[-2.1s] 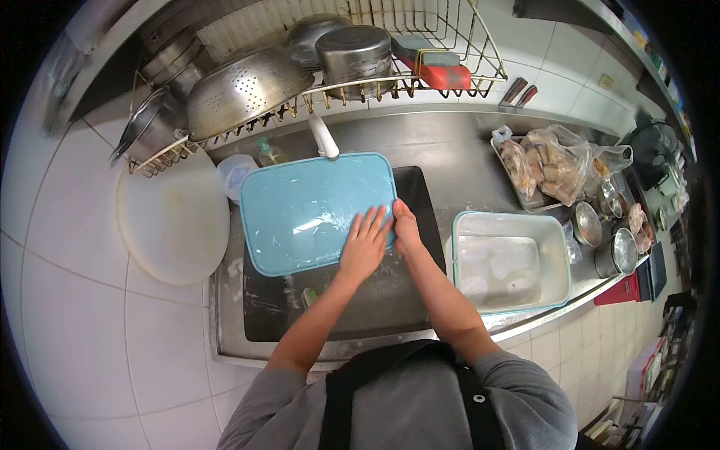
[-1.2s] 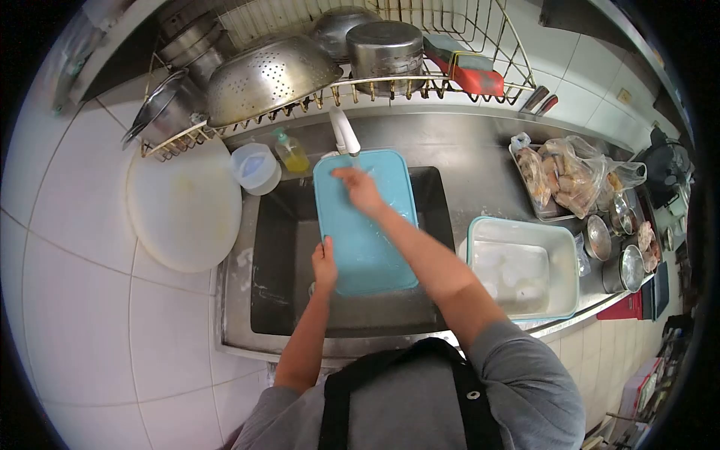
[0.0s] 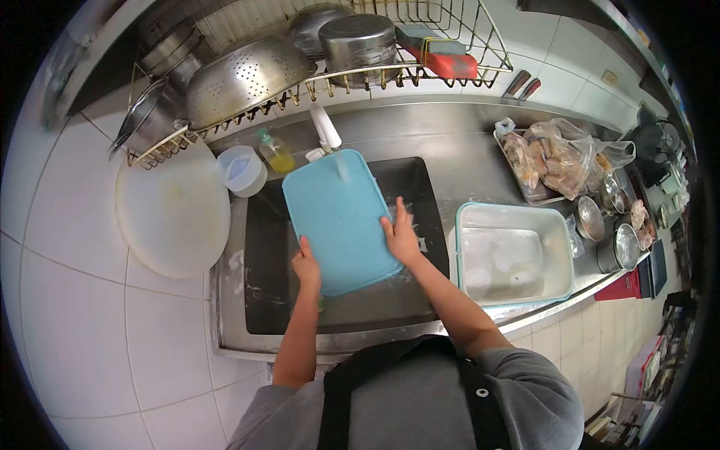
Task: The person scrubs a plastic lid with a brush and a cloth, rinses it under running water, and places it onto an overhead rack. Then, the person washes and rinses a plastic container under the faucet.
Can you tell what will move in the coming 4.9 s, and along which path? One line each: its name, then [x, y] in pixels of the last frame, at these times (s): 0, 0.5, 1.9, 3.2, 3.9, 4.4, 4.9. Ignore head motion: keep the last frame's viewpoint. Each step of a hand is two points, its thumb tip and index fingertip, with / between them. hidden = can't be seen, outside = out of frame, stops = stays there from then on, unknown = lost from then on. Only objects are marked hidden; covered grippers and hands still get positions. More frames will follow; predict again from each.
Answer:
blue plastic lid: [342, 222] [348, 228] [346, 219] [172, 221] [363, 8] [363, 26] [363, 26]
clear plastic container with blue handles: [513, 254] [513, 254] [513, 254] [348, 225] [359, 224] [351, 207] [355, 215]
left hand: [302, 237]/[315, 248] [336, 178]/[319, 166] [318, 236]/[301, 227] [159, 296]/[148, 283] [280, 7]/[278, 8] [281, 9]/outside [334, 183]/[314, 183]
right hand: [386, 219]/[397, 203] [388, 226]/[383, 217] [393, 226]/[392, 214] [355, 208]/[355, 199] [365, 197]/[369, 195] [354, 157]/[369, 170] [332, 164]/[350, 173]

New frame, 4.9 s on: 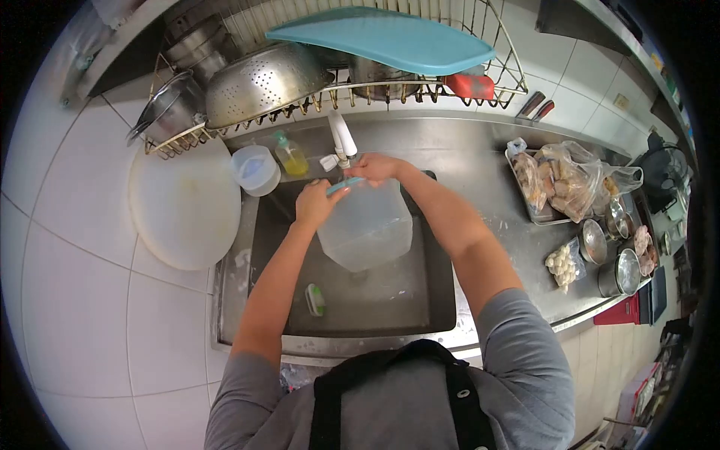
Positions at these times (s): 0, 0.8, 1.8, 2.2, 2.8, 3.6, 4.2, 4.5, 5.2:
clear plastic container with blue handles: [364, 223] [360, 208] [331, 223] [343, 238] [348, 207] [354, 213] [346, 211] [350, 213] [372, 202]
left hand: [347, 190]/[327, 189] [291, 234]/[306, 232] [297, 263]/[306, 255] [313, 284]/[324, 283] [327, 202]/[304, 189] [354, 178]/[344, 163] [335, 217]/[327, 205] [334, 209]/[333, 198] [345, 183]/[345, 174]
right hand: [347, 171]/[363, 182] [324, 202]/[325, 178] [363, 221]/[361, 199] [398, 189]/[387, 200] [376, 177]/[369, 193] [355, 198]/[362, 205] [356, 174]/[366, 188] [356, 172]/[363, 164] [383, 205]/[390, 191]

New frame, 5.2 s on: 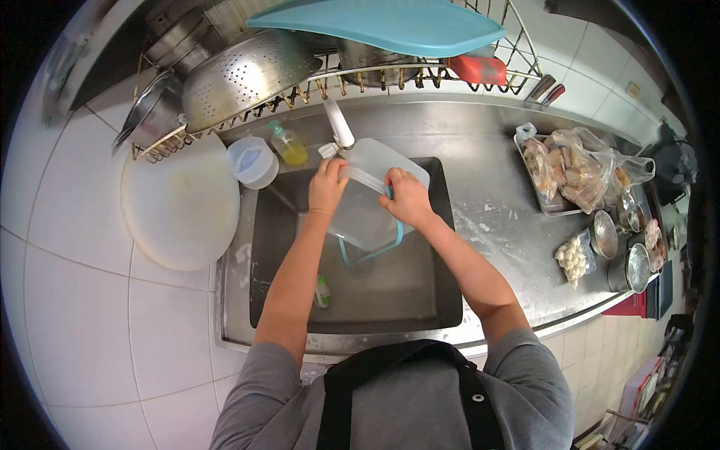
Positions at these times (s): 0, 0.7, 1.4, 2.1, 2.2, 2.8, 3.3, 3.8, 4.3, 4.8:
clear plastic container with blue handles: [372, 196] [387, 198] [356, 198] [364, 211] [368, 214] [378, 219] [368, 232] [376, 248] [372, 243] [368, 215]
left hand: [344, 175]/[343, 166] [357, 177]/[353, 173] [344, 171]/[363, 162] [347, 186]/[366, 184] [349, 187]/[368, 186] [354, 192]/[375, 199] [313, 212]/[348, 223] [359, 239]/[370, 244] [333, 194]/[352, 218] [343, 160]/[356, 179]
right hand: [384, 199]/[391, 183] [385, 210]/[394, 196] [383, 219]/[392, 207] [374, 203]/[374, 195] [386, 177]/[386, 175] [377, 192]/[378, 186] [381, 249]/[394, 195] [378, 268]/[377, 244] [354, 219]/[355, 214] [360, 168]/[361, 165]

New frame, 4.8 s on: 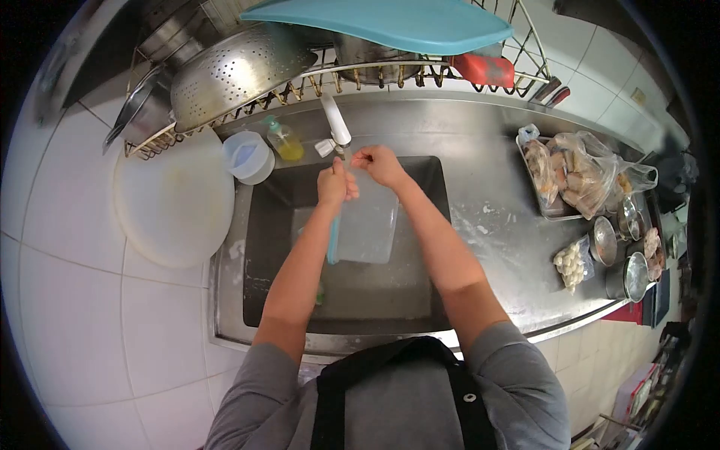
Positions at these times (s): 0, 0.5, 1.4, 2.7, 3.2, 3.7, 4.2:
clear plastic container with blue handles: [363, 215] [363, 209] [358, 210] [343, 211] [351, 240] [366, 227] [362, 195]
left hand: [339, 158]/[352, 178] [328, 151]/[342, 170] [295, 199]/[296, 200] [266, 215]/[276, 238] [283, 227]/[289, 249] [277, 229]/[289, 231] [402, 207]/[386, 181]
right hand: [356, 166]/[357, 164] [349, 165]/[353, 164] [381, 230]/[385, 205] [391, 153]/[391, 151] [322, 235]/[314, 211] [400, 148]/[394, 170] [362, 152]/[376, 163]

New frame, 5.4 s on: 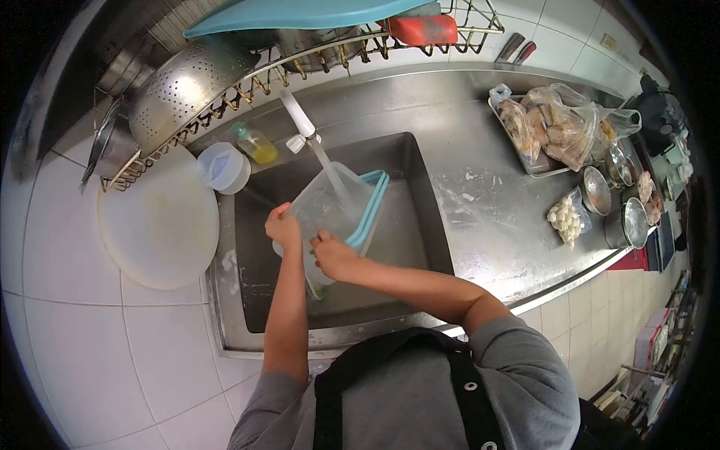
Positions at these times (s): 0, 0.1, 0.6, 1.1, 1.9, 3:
clear plastic container with blue handles: [331, 220] [330, 224] [324, 209] [367, 210] [342, 204] [455, 171]
left hand: [286, 214]/[284, 203] [280, 227]/[280, 215] [269, 251]/[256, 236] [314, 257]/[308, 240] [273, 228]/[274, 216] [289, 138]/[290, 137]
right hand: [316, 253]/[316, 245] [328, 255]/[329, 253] [306, 144]/[305, 146] [402, 213]/[416, 202] [375, 202]/[382, 189] [492, 157]/[509, 146]

